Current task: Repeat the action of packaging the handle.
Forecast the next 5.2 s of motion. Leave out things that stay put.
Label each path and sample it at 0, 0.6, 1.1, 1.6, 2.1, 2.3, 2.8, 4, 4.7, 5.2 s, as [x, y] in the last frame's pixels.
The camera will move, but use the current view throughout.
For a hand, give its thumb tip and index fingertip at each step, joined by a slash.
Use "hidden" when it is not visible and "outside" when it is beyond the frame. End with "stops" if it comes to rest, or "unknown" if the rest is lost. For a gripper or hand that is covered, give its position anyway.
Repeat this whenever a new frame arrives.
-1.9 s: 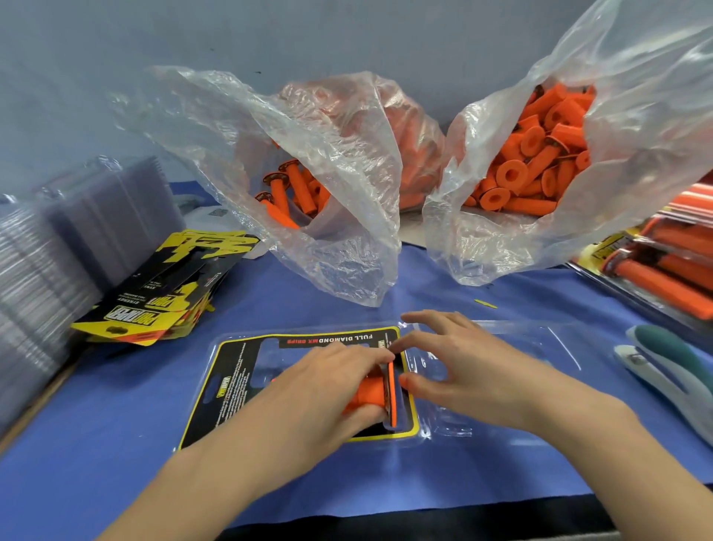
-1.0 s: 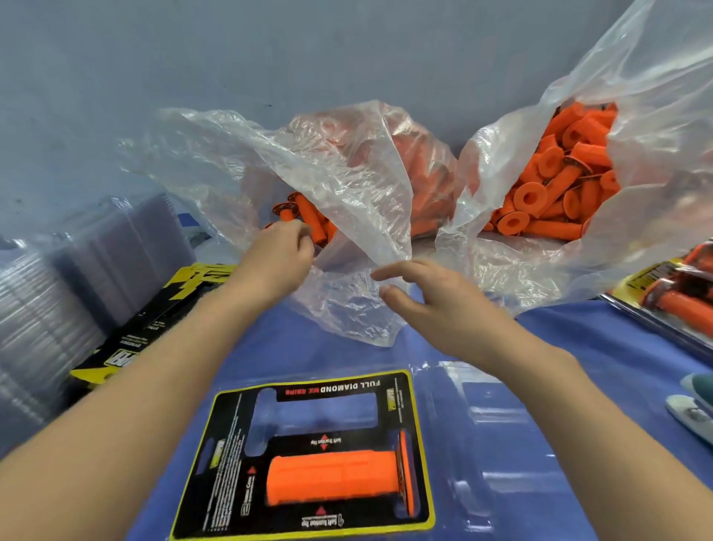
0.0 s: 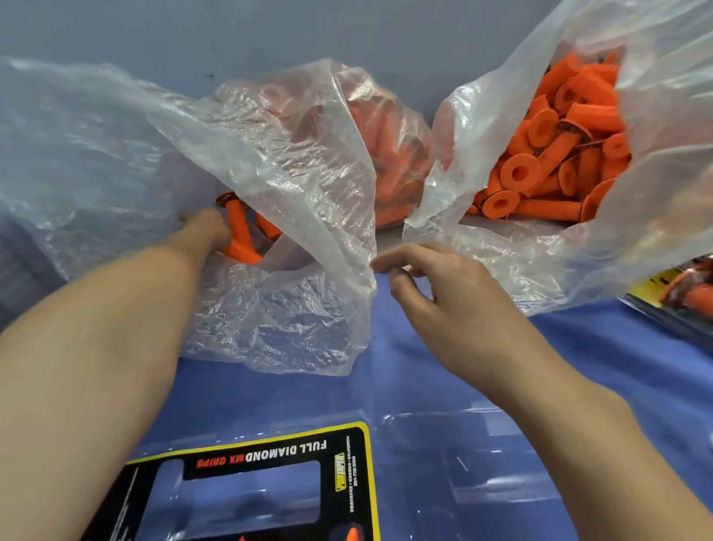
orange handlebar grip: [352, 534] [352, 534] [352, 534] [352, 534] [352, 534] [352, 534] [352, 534] [318, 472] [331, 486] [349, 495]
orange handlebar grip: [238, 251] [201, 232] [236, 414] [245, 452] [227, 434] [209, 460] [204, 497] [253, 473] [253, 487] [273, 492]
clear plastic clamshell pack: [278, 491] [278, 491] [278, 491] [278, 491] [278, 491] [278, 491] [278, 491] [271, 468] [284, 487] [286, 508]
black and yellow printed card: [245, 494] [245, 494] [245, 494] [245, 494] [245, 494] [245, 494] [245, 494] [249, 490] [264, 510] [280, 510]
left hand: [232, 240]/[223, 228] [139, 174]/[149, 122] [217, 460]/[165, 386] [208, 460]/[192, 405] [150, 437]/[124, 454] [128, 423]/[122, 470] [145, 451]/[118, 526] [65, 483]/outside outside/[114, 531] outside/[127, 532]
right hand: [393, 269]/[365, 264] [200, 314]/[245, 216] [226, 481]/[177, 475] [222, 495]/[198, 473] [216, 477]/[204, 379] [236, 493]/[218, 412] [263, 503]/[230, 461] outside outside/[504, 535] outside

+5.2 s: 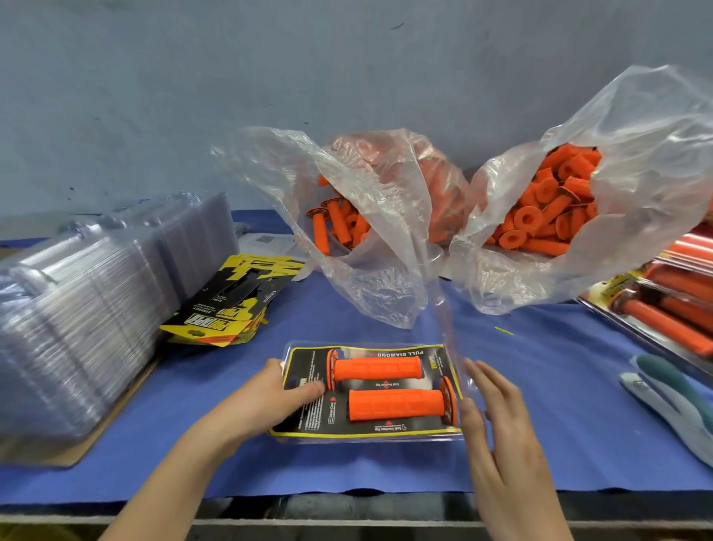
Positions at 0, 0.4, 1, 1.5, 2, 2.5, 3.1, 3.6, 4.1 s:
orange handlebar grip: [399, 404] [405, 407] [413, 405] [429, 386] [436, 384] [456, 371] [392, 341] [400, 336] [394, 345]
orange handlebar grip: [374, 368] [384, 371] [389, 370] [403, 356] [412, 354] [413, 361] [363, 363] [382, 363] [393, 379]
clear plastic clamshell pack: [370, 392] [378, 391] [382, 394] [404, 378] [413, 372] [423, 382] [388, 370] [405, 377] [412, 375]
black and yellow printed card: [368, 390] [376, 395] [380, 395] [402, 379] [412, 373] [421, 383] [389, 370] [405, 376] [410, 375]
left hand: [323, 380]/[295, 378] [327, 373]/[314, 387] [322, 379]/[316, 385] [328, 353]/[317, 338] [386, 399]/[374, 410] [399, 431]/[379, 449] [401, 421]/[390, 448] [389, 417]/[394, 425] [383, 400]/[376, 411]
right hand: [463, 403]/[458, 359] [447, 422]/[435, 402] [441, 433]/[438, 429] [433, 412]/[403, 405] [424, 409]/[414, 409] [425, 426]/[410, 438] [418, 457]/[407, 438] [456, 425]/[452, 426] [460, 422]/[471, 431]

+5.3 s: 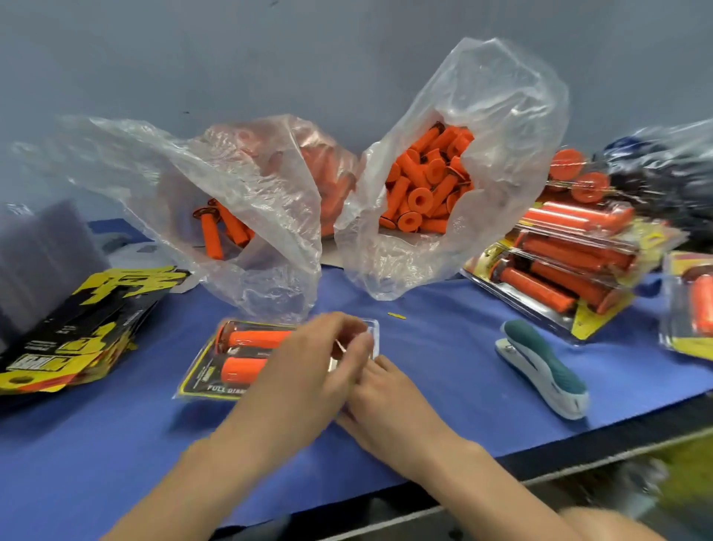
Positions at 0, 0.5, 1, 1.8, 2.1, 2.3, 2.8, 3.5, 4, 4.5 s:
orange handlebar grip: [258, 339] [239, 335] [221, 331] [256, 343] [257, 344] [259, 344] [263, 344] [263, 347] [262, 351] [269, 344]
orange handlebar grip: [250, 370] hidden hidden [262, 376] [264, 377] [266, 378] [268, 376] [270, 379] [260, 384] [288, 371]
clear plastic clamshell pack: [278, 357] [282, 354] [285, 350] [279, 365] [279, 367] [280, 367] [284, 368] [285, 370] [290, 370] [303, 356]
black and yellow printed card: [276, 359] [279, 355] [282, 352] [276, 366] [277, 368] [278, 369] [280, 369] [282, 371] [286, 373] [300, 358]
teal and white stapler: [543, 368] [441, 346] [329, 321] [253, 463] [239, 445] [236, 442] [237, 451] [241, 454] [247, 471] [131, 463]

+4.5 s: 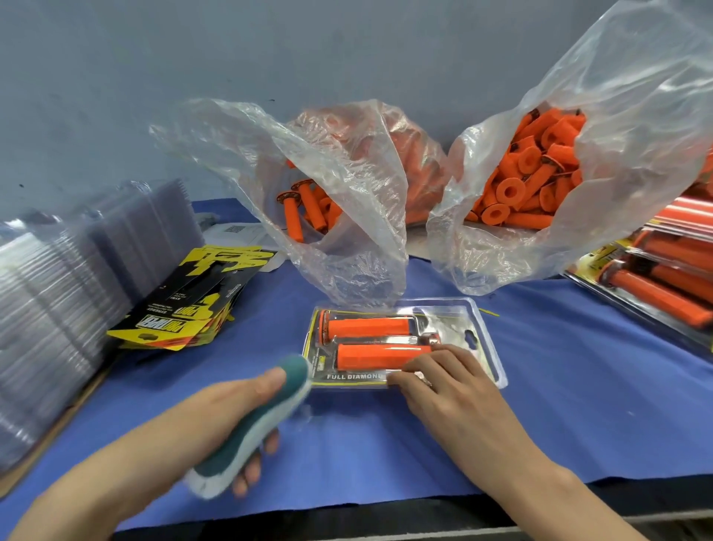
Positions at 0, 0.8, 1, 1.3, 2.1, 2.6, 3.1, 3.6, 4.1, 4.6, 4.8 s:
orange handlebar grip: [367, 328] [387, 344] [389, 346] [389, 353] [396, 362] [394, 372] [388, 385] [428, 370] [434, 362] [433, 371] [433, 371]
orange handlebar grip: [385, 357] [428, 372] [429, 375] [434, 374] [449, 359] [441, 359] [407, 347] [423, 334] [417, 334] stops
clear plastic clamshell pack: [401, 344] [429, 361] [429, 364] [426, 367] [429, 366] [421, 367] [393, 372] [410, 360] [410, 354] [408, 361] [409, 362]
black and yellow printed card: [398, 346] [427, 364] [427, 367] [424, 370] [428, 368] [420, 370] [393, 372] [410, 360] [410, 354] [408, 361] [409, 362]
teal and white stapler: [252, 426] [206, 391] [206, 391] [206, 391] [206, 391] [206, 391] [206, 391] [206, 391] [206, 391] [238, 377] [272, 433]
left hand: [287, 362]/[275, 428] [339, 359]/[354, 363] [345, 371]/[357, 377] [352, 380]/[365, 394] [349, 388]/[362, 420] [365, 399]/[371, 406] [363, 388]/[377, 405] [341, 347]/[349, 359] [301, 333]/[306, 368] [251, 350]/[248, 387] [283, 371]/[300, 419]
right hand: [416, 384]/[398, 376] [466, 383]/[462, 394] [468, 395]/[455, 403] [407, 427]/[396, 413] [393, 405]/[376, 415] [395, 419]/[376, 436] [443, 426]/[423, 448] [510, 440]/[487, 416] [390, 380]/[390, 385] [401, 386]/[369, 367] [404, 391]/[371, 374]

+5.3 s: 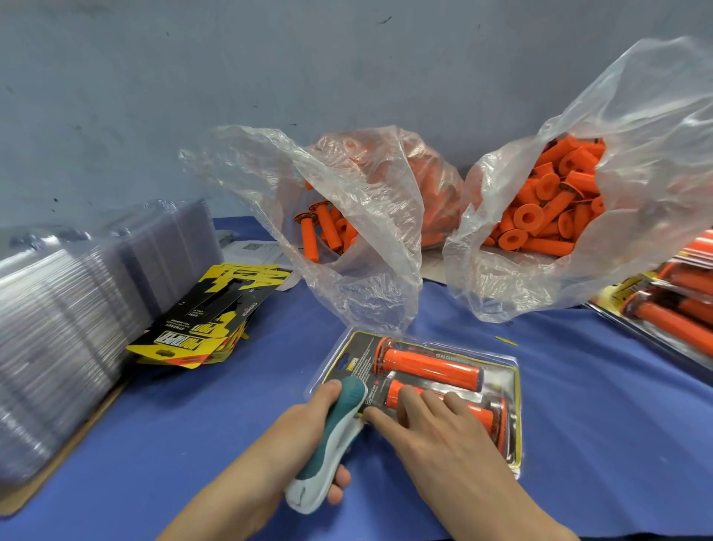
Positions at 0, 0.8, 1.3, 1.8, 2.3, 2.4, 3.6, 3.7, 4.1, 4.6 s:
orange handlebar grip: [446, 409] [458, 417] [474, 413] [488, 411] [457, 384] [441, 390] [451, 401] [456, 401] [463, 395] [467, 413]
orange handlebar grip: [430, 368] [436, 371] [444, 367] [441, 371] [386, 378] [376, 382] [399, 372] [403, 372] [413, 358] [413, 379]
clear plastic clamshell pack: [421, 396] [426, 400] [440, 397] [446, 393] [411, 351] [406, 365] [425, 378] [430, 380] [433, 381] [438, 402]
black and yellow printed card: [421, 396] [426, 400] [440, 397] [447, 392] [411, 351] [406, 365] [425, 378] [430, 380] [435, 381] [440, 402]
teal and white stapler: [329, 443] [336, 449] [313, 447] [237, 386] [212, 411] stops
left hand: [339, 379]/[353, 442] [360, 372]/[370, 449] [339, 374]/[351, 445] [262, 381]/[225, 361] [317, 299]/[351, 299] [316, 292]/[349, 292] [378, 397]/[392, 400] [383, 395]/[398, 404] [370, 358]/[398, 374] [377, 372]/[388, 385]
right hand: [402, 431]/[384, 423] [378, 419]/[365, 388] [393, 423]/[380, 372] [398, 409]/[380, 398] [432, 262]/[425, 277] [437, 267]/[414, 286] [454, 298]/[433, 313] [462, 298]/[443, 317] [465, 303]/[448, 331] [459, 325]/[440, 346]

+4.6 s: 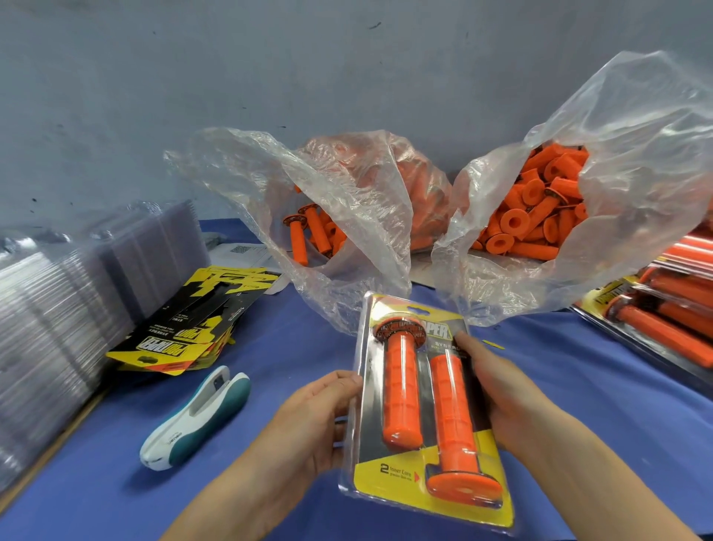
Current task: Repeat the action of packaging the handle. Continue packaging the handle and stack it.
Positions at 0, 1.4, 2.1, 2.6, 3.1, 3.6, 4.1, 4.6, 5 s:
orange handlebar grip: [455, 418] outside outside hidden hidden hidden hidden hidden hidden
orange handlebar grip: [401, 385] outside outside hidden hidden hidden hidden hidden hidden
clear plastic clamshell pack: [426, 407] outside outside hidden hidden hidden hidden hidden hidden
black and yellow printed card: [428, 407] outside outside hidden hidden hidden hidden hidden hidden
left hand: [364, 378]/[376, 391] outside [664, 287]/[692, 291] [386, 336]/[411, 345] [305, 385]/[325, 389] [5, 236]/[13, 234] outside outside outside
right hand: [447, 329]/[429, 350] outside outside/[703, 251] [376, 311]/[360, 307] [313, 359]/[291, 367] [45, 289]/[44, 241] outside outside outside

